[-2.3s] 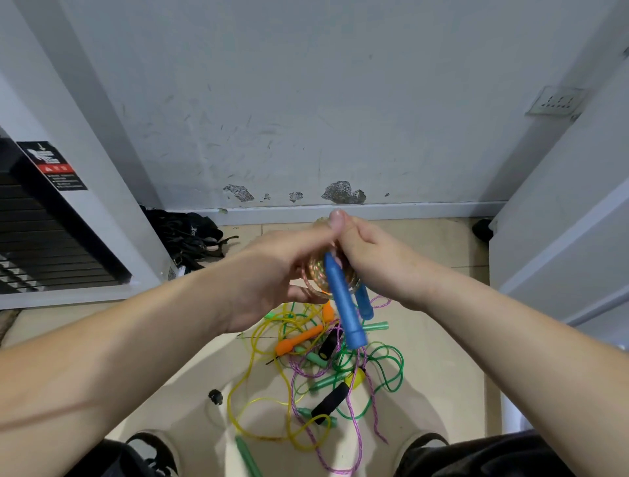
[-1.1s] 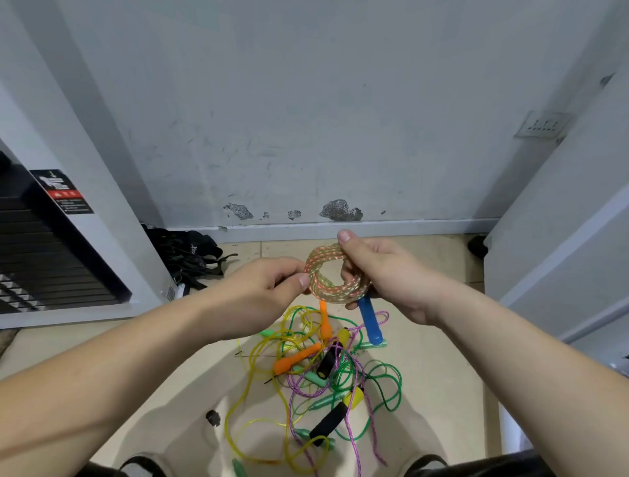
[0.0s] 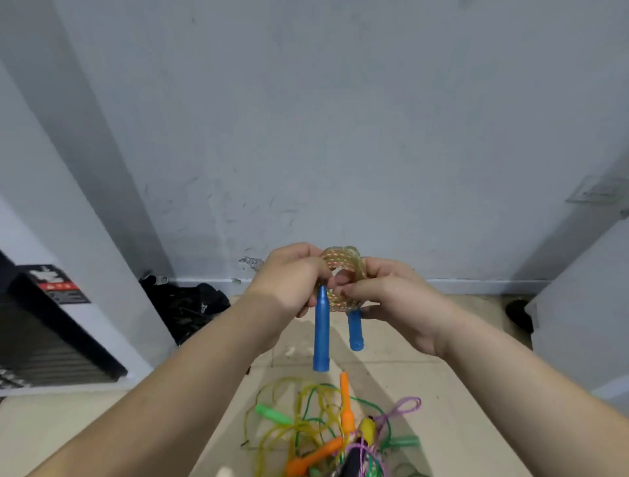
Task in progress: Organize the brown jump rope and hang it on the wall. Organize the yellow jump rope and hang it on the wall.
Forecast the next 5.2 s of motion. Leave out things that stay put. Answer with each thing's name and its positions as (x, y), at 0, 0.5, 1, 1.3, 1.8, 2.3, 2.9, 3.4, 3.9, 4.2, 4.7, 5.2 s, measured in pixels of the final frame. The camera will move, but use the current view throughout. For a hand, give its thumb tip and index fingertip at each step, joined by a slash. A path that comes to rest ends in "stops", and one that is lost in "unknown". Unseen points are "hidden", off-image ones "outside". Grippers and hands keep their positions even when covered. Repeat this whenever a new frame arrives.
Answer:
brown jump rope with blue handles: (340, 281) outside hidden hidden hidden outside outside hidden hidden hidden hidden hidden
left hand: (320, 282)/(330, 276) outside unknown
right hand: (340, 293)/(336, 285) outside unknown

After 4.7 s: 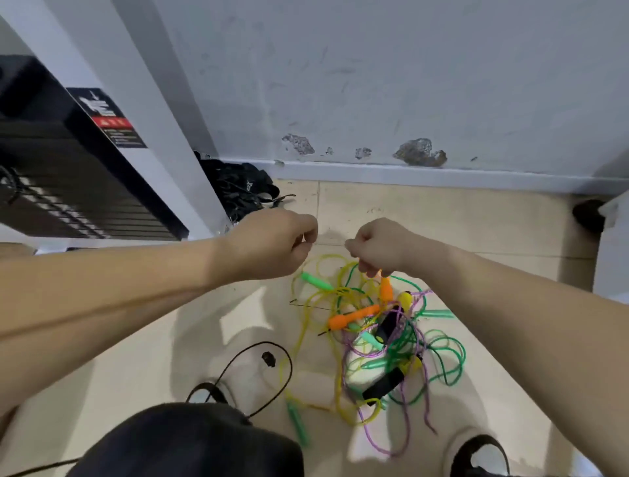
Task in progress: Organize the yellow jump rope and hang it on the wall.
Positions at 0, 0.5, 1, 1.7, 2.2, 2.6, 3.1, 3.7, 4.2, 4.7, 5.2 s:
yellow jump rope with orange handles: (332, 320) (332, 320) (332, 320) (356, 310) (378, 301) (465, 238) (453, 305) (455, 215) (509, 291) (453, 282) (481, 240)
left hand: (307, 241)/(310, 242) (344, 281)/(343, 283) (338, 300)/(334, 302) (344, 328)/(341, 318) (401, 271)/(407, 261) (441, 205)/(424, 215) (470, 258)/(435, 245) (428, 178)/(381, 215) (446, 354)/(445, 314) (462, 286)/(397, 265) (367, 250)/(402, 216)
right hand: (350, 243)/(360, 261) (371, 280)/(384, 295) (373, 300)/(393, 315) (382, 288)/(378, 289) (377, 184)/(371, 229) (471, 190)/(430, 242) (440, 231)/(464, 259) (489, 210)/(458, 252) (605, 204)/(609, 226) (471, 255)/(458, 303) (530, 221)/(583, 271)

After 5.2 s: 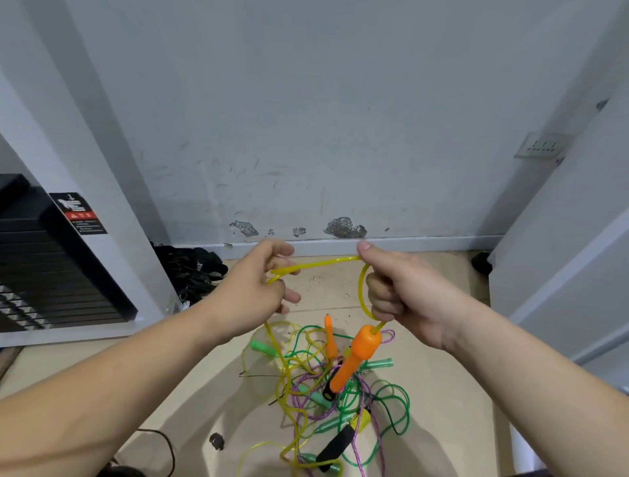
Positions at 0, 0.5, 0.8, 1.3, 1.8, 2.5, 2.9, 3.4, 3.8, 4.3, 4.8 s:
yellow jump rope with orange handles: (339, 264) (357, 258) (345, 300) (352, 305) (371, 301) (350, 292) (367, 298) (339, 300) (367, 297) (331, 319) (378, 286)
left hand: (277, 285)/(296, 257) (312, 335)/(300, 320) (339, 289)/(339, 287) (329, 275)/(328, 290) (360, 337)/(334, 342) (320, 288)/(330, 310) (368, 336)/(352, 340) (311, 271)/(312, 294) (360, 348)/(347, 350) (313, 270)/(311, 276) (365, 358)/(364, 361)
right hand: (358, 247)/(388, 271) (382, 233)/(403, 267) (357, 242)/(369, 280) (361, 264)/(374, 282) (372, 248)/(364, 263) (354, 247)/(358, 270) (373, 245)/(356, 256) (332, 254)/(341, 283) (363, 245)/(351, 267) (315, 267)/(327, 300) (375, 242)/(367, 259)

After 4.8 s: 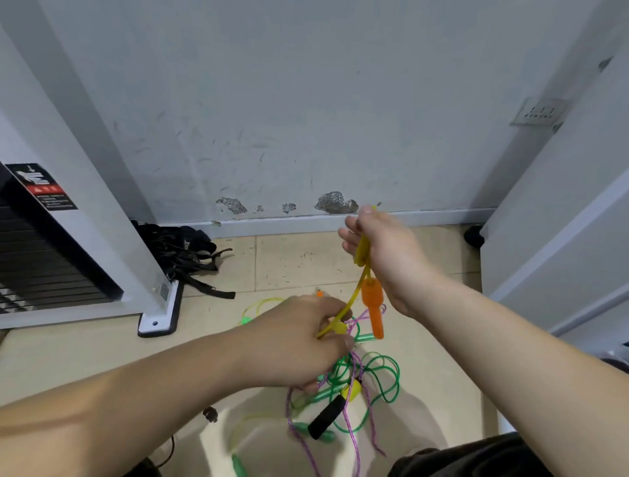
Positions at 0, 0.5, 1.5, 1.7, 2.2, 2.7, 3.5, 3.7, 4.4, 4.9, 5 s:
yellow jump rope with orange handles: (363, 256) (319, 292) (333, 253) (326, 270) (350, 258) (328, 267) (354, 246) (347, 237) (337, 271) (341, 263) (341, 260)
left hand: (349, 329)/(348, 332) (292, 230)/(284, 242) (314, 254)/(293, 266) (294, 222)/(287, 235) (336, 331)/(331, 335) (301, 252)/(296, 259) (302, 322)/(329, 318) (309, 305)/(336, 303) (256, 253)/(268, 256) (322, 282)/(316, 271) (318, 276)/(313, 278)
right hand: (360, 209)/(352, 228) (290, 240)/(305, 281) (322, 229)/(328, 255) (303, 224)/(312, 270) (350, 207)/(339, 228) (310, 233)/(318, 283) (365, 197)/(355, 220) (333, 204)/(332, 228) (312, 256)/(336, 285) (329, 221)/(335, 253) (332, 216)/(345, 244)

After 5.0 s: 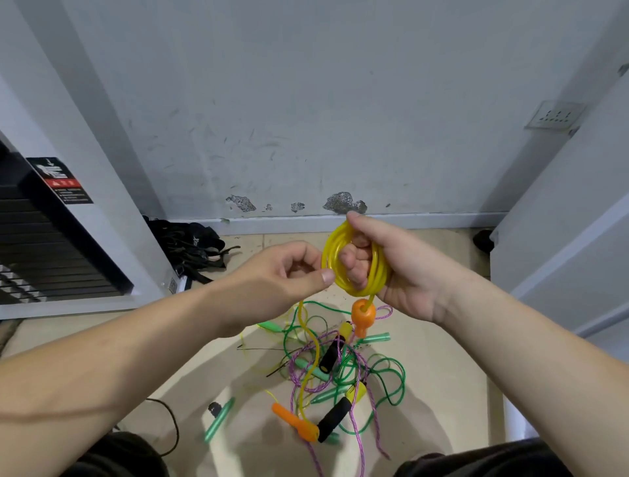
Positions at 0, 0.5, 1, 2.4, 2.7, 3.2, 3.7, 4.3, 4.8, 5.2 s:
yellow jump rope with orange handles: (354, 261) (352, 267) (396, 223) (366, 239) (340, 268) (338, 286) (348, 287) (331, 289) (329, 277) (346, 282)
left hand: (330, 276)/(325, 278) (319, 255)/(331, 262) (355, 337)/(356, 343) (351, 279)/(346, 294) (305, 240)/(310, 242) (313, 247)/(341, 253) (339, 265)/(334, 284) (325, 267)/(301, 283) (320, 253)/(307, 274) (286, 274)/(293, 277)
right hand: (346, 216)/(358, 245) (336, 221)/(348, 251) (381, 200)/(387, 229) (345, 227)/(356, 247) (318, 222)/(324, 268) (320, 239)/(344, 272) (341, 215)/(333, 275) (323, 289)/(344, 290) (329, 242)/(331, 267) (336, 250)/(354, 270)

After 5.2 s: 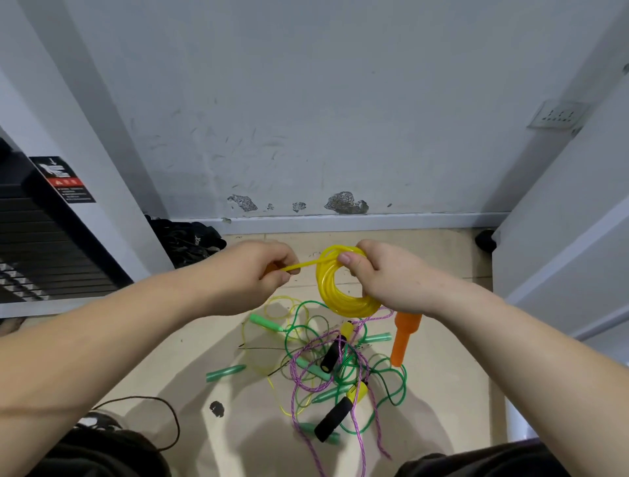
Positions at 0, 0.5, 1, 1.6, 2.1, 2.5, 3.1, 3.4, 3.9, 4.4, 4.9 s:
yellow jump rope with orange handles: (347, 281) (325, 306) (321, 291) (319, 284) (306, 284) (306, 289) (349, 267) (349, 273) (318, 298) (328, 284) (325, 287)
left hand: (287, 273)/(295, 277) (289, 231)/(302, 231) (302, 220)/(315, 233) (314, 240)/(321, 244) (307, 236)/(308, 244) (344, 247)/(335, 264) (345, 302)/(334, 254) (258, 300)/(257, 301) (308, 311)/(316, 292) (308, 294)/(325, 281) (326, 253)/(314, 286)
right hand: (338, 249)/(355, 270) (318, 265)/(330, 293) (321, 254)/(329, 280) (320, 247)/(326, 277) (303, 255)/(321, 265) (314, 254)/(321, 262) (352, 238)/(373, 251) (350, 243)/(364, 260) (306, 269)/(322, 283) (326, 252)/(337, 268) (339, 266)/(335, 284)

